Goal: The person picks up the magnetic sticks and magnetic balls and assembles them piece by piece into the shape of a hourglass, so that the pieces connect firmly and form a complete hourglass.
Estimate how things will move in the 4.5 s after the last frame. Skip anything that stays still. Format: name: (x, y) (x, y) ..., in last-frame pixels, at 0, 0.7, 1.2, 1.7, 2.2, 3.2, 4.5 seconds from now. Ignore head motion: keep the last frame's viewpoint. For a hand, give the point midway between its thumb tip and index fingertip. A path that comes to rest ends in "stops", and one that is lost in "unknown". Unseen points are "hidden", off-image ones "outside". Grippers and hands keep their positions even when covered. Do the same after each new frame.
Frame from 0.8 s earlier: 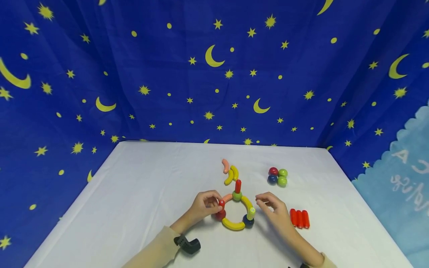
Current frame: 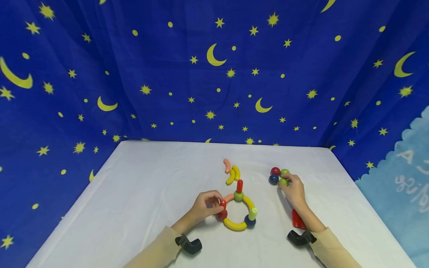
green magnetic ball: (283, 183) (269, 190) (256, 204) (254, 206) (246, 201) (243, 200) (242, 200)
left hand: (222, 206) (222, 206) (222, 206) (222, 205) (228, 204) (233, 211) (232, 201)
right hand: (280, 180) (265, 189) (251, 204) (250, 208) (244, 212) (248, 205) (247, 202)

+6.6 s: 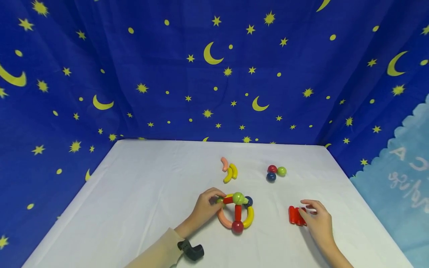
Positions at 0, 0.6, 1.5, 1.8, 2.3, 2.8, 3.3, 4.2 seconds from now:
red magnetic stick: (304, 213) (306, 212) (251, 177) (240, 178) (233, 187) stops
right hand: (299, 206) (306, 210) (250, 177) (239, 178) (232, 185) (240, 184) (279, 193) (300, 209)

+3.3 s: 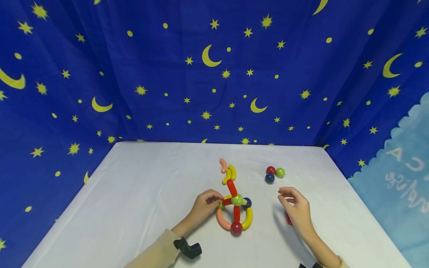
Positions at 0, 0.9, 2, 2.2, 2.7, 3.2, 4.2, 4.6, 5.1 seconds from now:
red magnetic stick: (298, 216) (300, 216) (245, 187) stops
dark blue magnetic ball: (269, 179) (269, 179) (269, 179) (269, 179) (269, 179) (267, 177) (264, 175) (238, 167) (228, 174)
right hand: (278, 193) (298, 209) (246, 184) (245, 185) (246, 182) (259, 171) (261, 173) (238, 166) (226, 174)

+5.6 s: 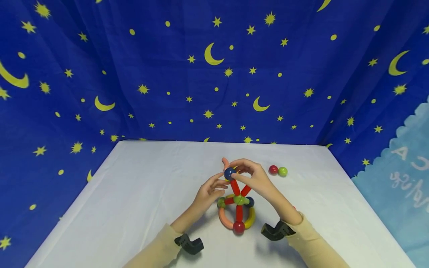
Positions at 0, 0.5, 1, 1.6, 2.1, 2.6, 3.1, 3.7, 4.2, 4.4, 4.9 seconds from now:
green magnetic ball: (283, 171) hidden hidden (282, 173) (278, 163) (258, 174) (254, 176) stops
left hand: (223, 183) (226, 177) (229, 173) stops
right hand: (230, 171) (254, 161) (277, 163) (279, 172) (274, 163) (254, 172) (250, 176) (249, 171) (248, 164) (241, 165) (234, 173)

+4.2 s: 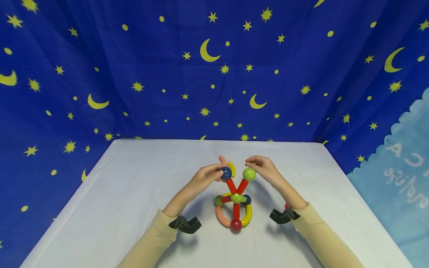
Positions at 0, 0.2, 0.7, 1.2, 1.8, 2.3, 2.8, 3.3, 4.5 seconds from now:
yellow curved magnetic stick: (233, 168) (233, 168) (232, 168) (239, 170) (238, 155) (236, 160) (236, 164) stops
right hand: (245, 163) (238, 164) (231, 171) (242, 170) (240, 156) (237, 160) (237, 164) (239, 165) (254, 171)

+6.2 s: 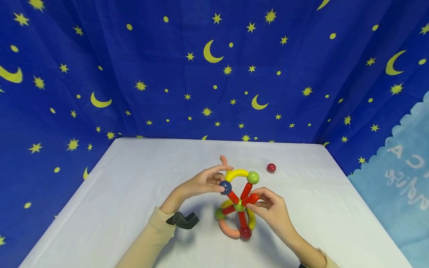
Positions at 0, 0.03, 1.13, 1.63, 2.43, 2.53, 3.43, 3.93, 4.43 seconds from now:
magnetic ring base with balls and sticks: (237, 220) (237, 219) (236, 216) (236, 211) stops
green magnetic ball: (239, 206) (239, 206) (240, 202) (239, 197) stops
red magnetic stick: (246, 191) (246, 190) (243, 186) (240, 181) stops
red magnetic stick: (250, 200) (249, 200) (250, 198) (248, 189) stops
green magnetic ball: (253, 178) (253, 178) (246, 172) (242, 167) stops
yellow curved magnetic stick: (237, 173) (237, 173) (232, 172) (228, 170) stops
dark red magnetic ball: (271, 168) (271, 168) (271, 168) (271, 168) hidden hidden (271, 167) (263, 170) (254, 182)
left hand: (228, 179) (229, 179) (228, 176) (227, 173) stops
right hand: (247, 200) (246, 201) (243, 199) (243, 190) (263, 167) (267, 164) (267, 166) (259, 169) (249, 181)

